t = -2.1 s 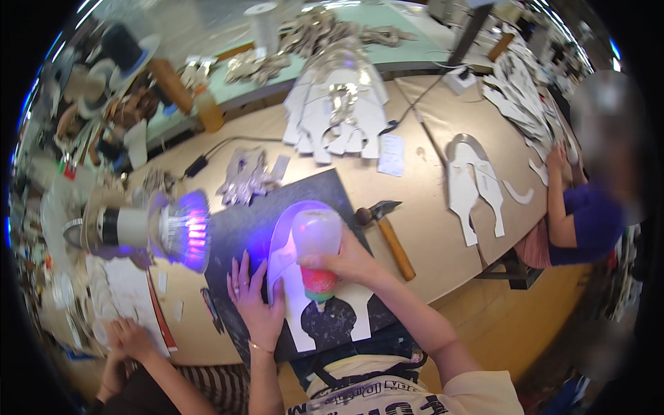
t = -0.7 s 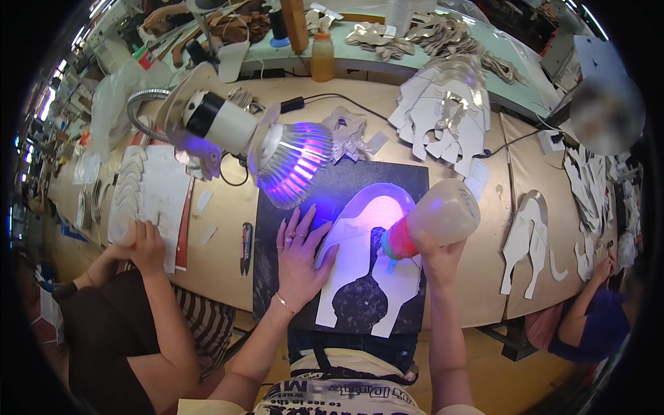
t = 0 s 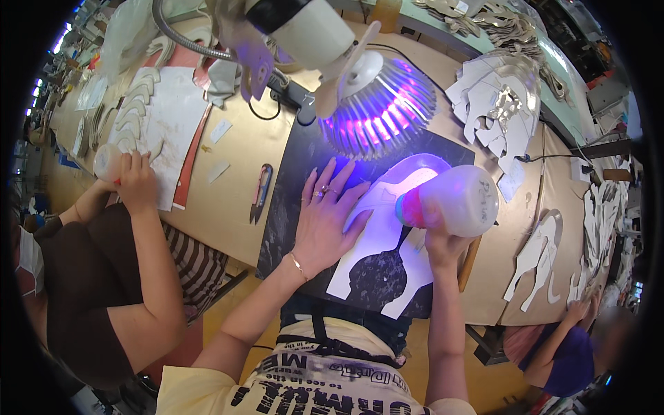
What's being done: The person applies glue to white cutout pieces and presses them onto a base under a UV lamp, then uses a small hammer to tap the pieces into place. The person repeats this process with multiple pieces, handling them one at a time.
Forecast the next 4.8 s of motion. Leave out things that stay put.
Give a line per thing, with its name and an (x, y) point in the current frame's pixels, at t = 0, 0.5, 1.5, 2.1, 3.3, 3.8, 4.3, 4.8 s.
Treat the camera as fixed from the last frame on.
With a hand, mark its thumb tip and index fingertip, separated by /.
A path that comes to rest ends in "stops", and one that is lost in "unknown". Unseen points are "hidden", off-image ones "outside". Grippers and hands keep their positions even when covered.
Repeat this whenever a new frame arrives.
glue bottle with teal cap and red band: (448, 203) (451, 211) (443, 241) (478, 198) (494, 220) (511, 252) (486, 202) (474, 215)
white shoe upper with silver toe: (380, 226) (383, 226) hidden (390, 222) (395, 222) (406, 213) (401, 226) (397, 230)
right hand: (413, 206)/(452, 180) (419, 211)/(449, 188) (406, 244)/(428, 223) (460, 191)/(481, 179) (504, 216)/(492, 199) (526, 255)/(517, 231) (461, 195)/(496, 181) (442, 210)/(476, 194)

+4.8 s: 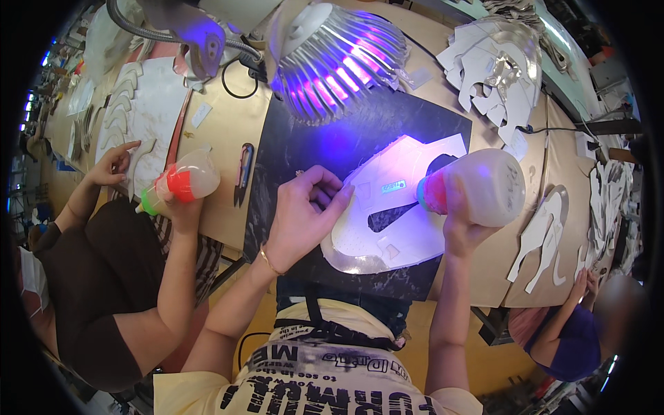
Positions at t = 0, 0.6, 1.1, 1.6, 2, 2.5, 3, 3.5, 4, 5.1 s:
glue bottle with teal cap and red band: (472, 189) (443, 201) (445, 211) (476, 185) (462, 197) (438, 204) (429, 212) (430, 219) (416, 213) (512, 229)
white shoe upper with silver toe: (389, 205) (376, 203) (379, 206) (383, 206) (383, 206) (374, 206) (368, 207) (365, 210) (359, 206) (386, 224)
left hand: (349, 192)/(337, 190) (330, 204)/(331, 196) (331, 203)/(333, 195) (333, 204)/(333, 195) (332, 204)/(332, 196) (331, 205)/(333, 195) (330, 205)/(333, 195) (331, 220)/(330, 199) (333, 246)/(329, 209) (344, 154)/(368, 118)
right hand: (437, 183)/(474, 166) (404, 205)/(426, 185) (430, 220)/(450, 193) (460, 179)/(491, 165) (437, 196)/(467, 177) (401, 209)/(422, 187) (389, 217)/(410, 193) (404, 215)/(424, 191) (369, 230)/(375, 206) (500, 212)/(524, 209)

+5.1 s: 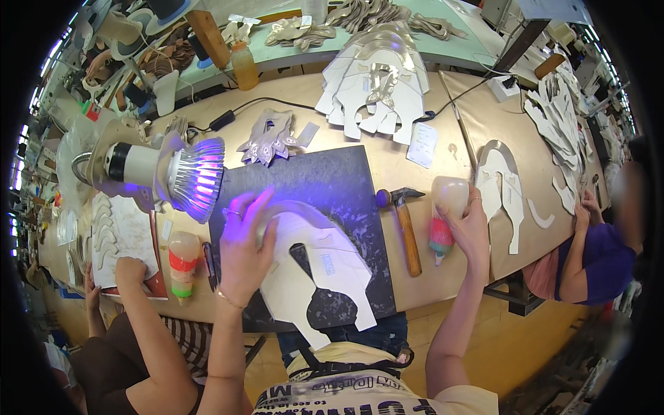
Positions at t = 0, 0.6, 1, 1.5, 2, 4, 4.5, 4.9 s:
bundle of silver eyelet pieces: (270, 137) (270, 137) (277, 130) (268, 116) (232, 153) (219, 209) (226, 209) (226, 209)
single silver U-shaped eyelet piece: hidden hidden hidden hidden hidden hidden (348, 252) (284, 274)
left hand: (268, 225)/(269, 191) (267, 254)/(255, 233) (277, 252)/(263, 231) (281, 251)/(268, 231) (288, 249)/(275, 230) (290, 253)/(274, 233) (315, 277)/(279, 238) (287, 267)/(286, 254)
right hand: (435, 203)/(465, 185) (408, 164)/(420, 148) (279, 126)/(308, 102) (266, 133)/(291, 121) (262, 126)/(269, 109) (266, 174)/(247, 180) (346, 242)/(347, 233) (284, 139)/(282, 140)

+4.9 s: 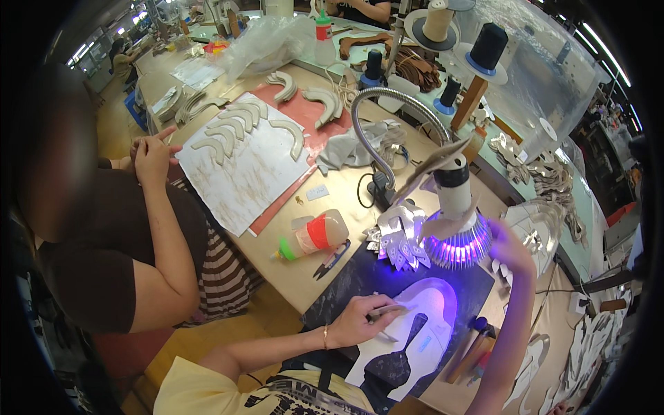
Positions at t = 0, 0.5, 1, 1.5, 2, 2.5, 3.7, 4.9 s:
single silver U-shaped eyelet piece: (386, 316) (388, 318) (384, 322) (388, 320) (385, 317) (397, 355) (412, 329) (415, 317)
bundle of silver pieces with white tag: (392, 143) (394, 151) (395, 144) (454, 144) (470, 194) stops
left hand: (395, 315)/(401, 306) (390, 314)/(395, 305) (389, 317)/(393, 309) (389, 313)/(390, 307) (382, 308)/(382, 302) (393, 354)/(400, 348) (405, 329)/(404, 318) (406, 321)/(411, 312)
right hand: (469, 235)/(463, 231) (397, 134)/(404, 139) (387, 124)/(396, 117) (465, 142)/(467, 128) (481, 195)/(487, 190) (411, 380)/(420, 335) (420, 337)/(429, 328) (426, 319)/(431, 318)

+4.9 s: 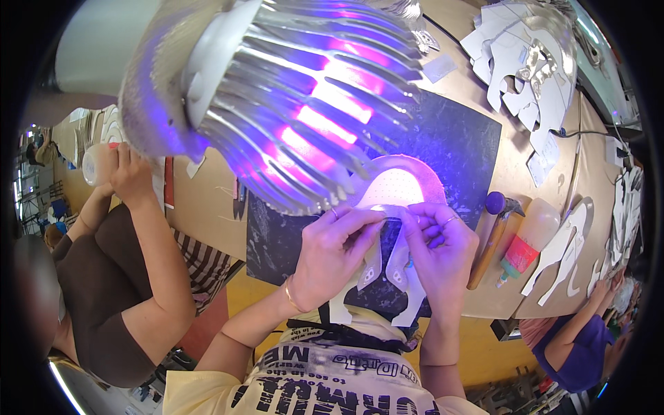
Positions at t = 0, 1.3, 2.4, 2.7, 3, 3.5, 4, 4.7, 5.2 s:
single silver U-shaped eyelet piece: (388, 218) (399, 210) (406, 212) (406, 212) (407, 212) (406, 212) (393, 210) (395, 215) (401, 241)
left hand: (376, 227)/(378, 213) (387, 227)/(399, 204) (394, 224)/(399, 203) (395, 222)/(399, 203) (395, 225)/(399, 205) (394, 226)/(400, 202) (372, 237)/(375, 224) (378, 248)/(386, 231) (373, 251)/(383, 239)
right hand: (405, 216)/(414, 211) (412, 200)/(425, 193) (425, 205)/(436, 201) (425, 203)/(436, 199) (425, 205)/(437, 200) (424, 205)/(436, 201) (418, 212)/(431, 204) (413, 230)/(407, 211) (412, 238)/(390, 210)

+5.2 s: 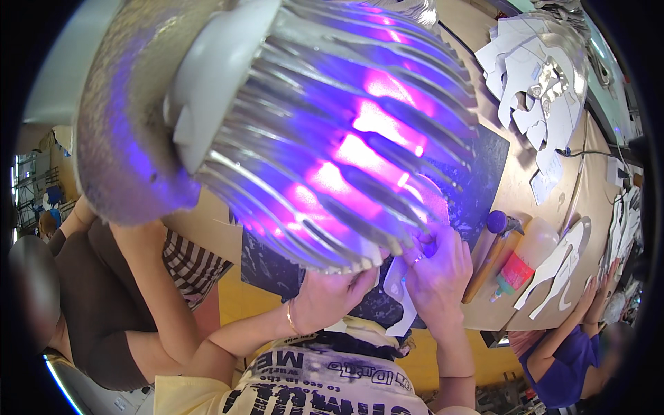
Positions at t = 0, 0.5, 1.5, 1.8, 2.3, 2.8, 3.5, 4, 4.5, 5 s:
white shoe upper with silver toe: (399, 275) (396, 255) (389, 244) (398, 248) (390, 274) (389, 252) (380, 276) (380, 274) (380, 272) (375, 276)
single silver U-shaped eyelet piece: (399, 254) (395, 226) hidden hidden (395, 238) (394, 225) (402, 234) stops
glue bottle with green cap and red band: (69, 215) (69, 215) (180, 200) (192, 193) (192, 193) (195, 186) (490, 297) hidden hidden hidden
left hand: (371, 263)/(381, 252) (375, 260)/(378, 238) (385, 253)/(389, 216) (377, 257)/(382, 223) (384, 245)/(387, 222) (381, 250)/(384, 214) (390, 239)/(389, 218) (395, 238)/(395, 218) (393, 247)/(395, 226) (387, 257)/(390, 232)
right hand: (411, 251)/(391, 223) (433, 222)/(456, 195) (203, 206)/(180, 188) (255, 197)/(232, 159) (511, 237)/(550, 217) (188, 187)/(173, 175) (470, 329)/(507, 277) (558, 285)/(573, 280) (567, 277)/(573, 277) (541, 240)/(557, 225)

